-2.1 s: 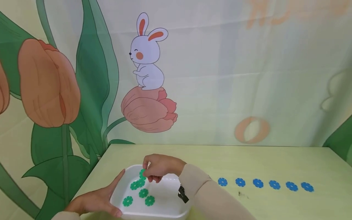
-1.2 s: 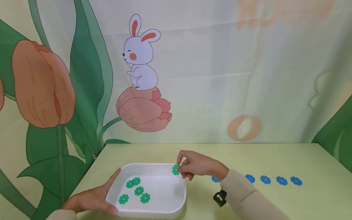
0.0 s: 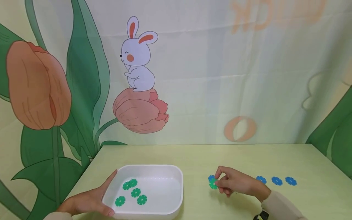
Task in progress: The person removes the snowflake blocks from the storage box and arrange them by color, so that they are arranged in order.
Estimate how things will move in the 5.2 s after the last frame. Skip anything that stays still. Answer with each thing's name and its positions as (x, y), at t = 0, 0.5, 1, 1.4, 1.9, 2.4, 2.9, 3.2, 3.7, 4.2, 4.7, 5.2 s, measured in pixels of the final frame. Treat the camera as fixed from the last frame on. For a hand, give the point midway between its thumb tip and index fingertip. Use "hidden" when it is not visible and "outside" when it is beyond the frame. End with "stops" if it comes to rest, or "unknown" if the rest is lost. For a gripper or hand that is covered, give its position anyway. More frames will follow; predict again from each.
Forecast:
green snowflake block: (214, 184) (216, 193) stops
green snowflake block: (142, 200) (142, 200) (142, 200) (142, 200) (142, 200) (142, 200) (142, 200) (142, 200) (142, 200) (143, 200) (142, 191) (148, 175)
right hand: (212, 176) (213, 183) (214, 187) (215, 184) (196, 169) (163, 170) (146, 179) (142, 182) (143, 188) (145, 192) (145, 184) (151, 168)

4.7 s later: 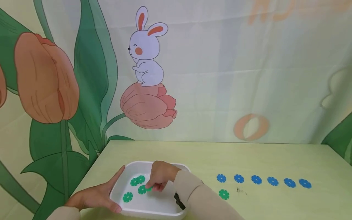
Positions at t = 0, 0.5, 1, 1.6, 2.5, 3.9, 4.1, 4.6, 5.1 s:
green snowflake block: (149, 188) (155, 172) (178, 165) (202, 162) (237, 179) (245, 195) stops
right hand: (152, 181) (159, 166) (180, 160) (202, 157) (233, 171) (240, 187) (240, 188) (237, 178) (205, 164)

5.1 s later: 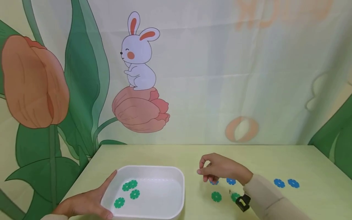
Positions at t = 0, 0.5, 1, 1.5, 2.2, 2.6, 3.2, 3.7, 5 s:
green snowflake block: (119, 202) (119, 202) (119, 202) (119, 202) (119, 202) (122, 200) (135, 185) (143, 176) (199, 174)
right hand: (197, 167) (160, 168) (132, 171) (131, 179) (124, 194) (127, 194) (138, 180) (146, 172) (198, 167)

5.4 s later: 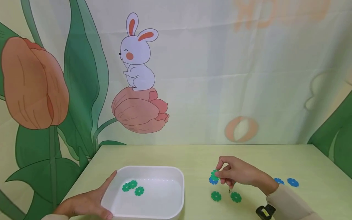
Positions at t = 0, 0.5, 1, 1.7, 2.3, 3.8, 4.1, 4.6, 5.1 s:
green snowflake block: (215, 175) (235, 180) (249, 186) (255, 197) (254, 197) hidden (253, 197) stops
right hand: (213, 168) (231, 173) (244, 179) (249, 189) (249, 190) (162, 166) (149, 167) (136, 173) (132, 177)

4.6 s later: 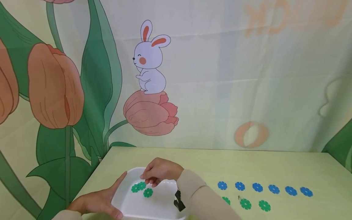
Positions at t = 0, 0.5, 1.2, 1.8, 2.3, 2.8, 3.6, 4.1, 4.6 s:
green snowflake block: (141, 185) (141, 185) (144, 188) (143, 190) (153, 179) (163, 172) (198, 170) (227, 176) (256, 183)
right hand: (145, 174) (141, 179) (145, 186) (145, 183) (155, 173) (165, 166) (197, 164) (224, 168) (251, 175)

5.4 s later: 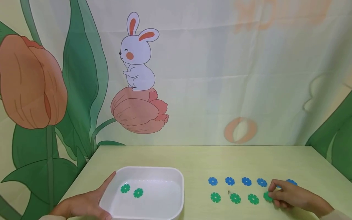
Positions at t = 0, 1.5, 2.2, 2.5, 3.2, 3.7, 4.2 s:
right hand: (262, 187) (221, 164) (157, 164) (141, 168) (131, 179) (129, 184) (133, 187)

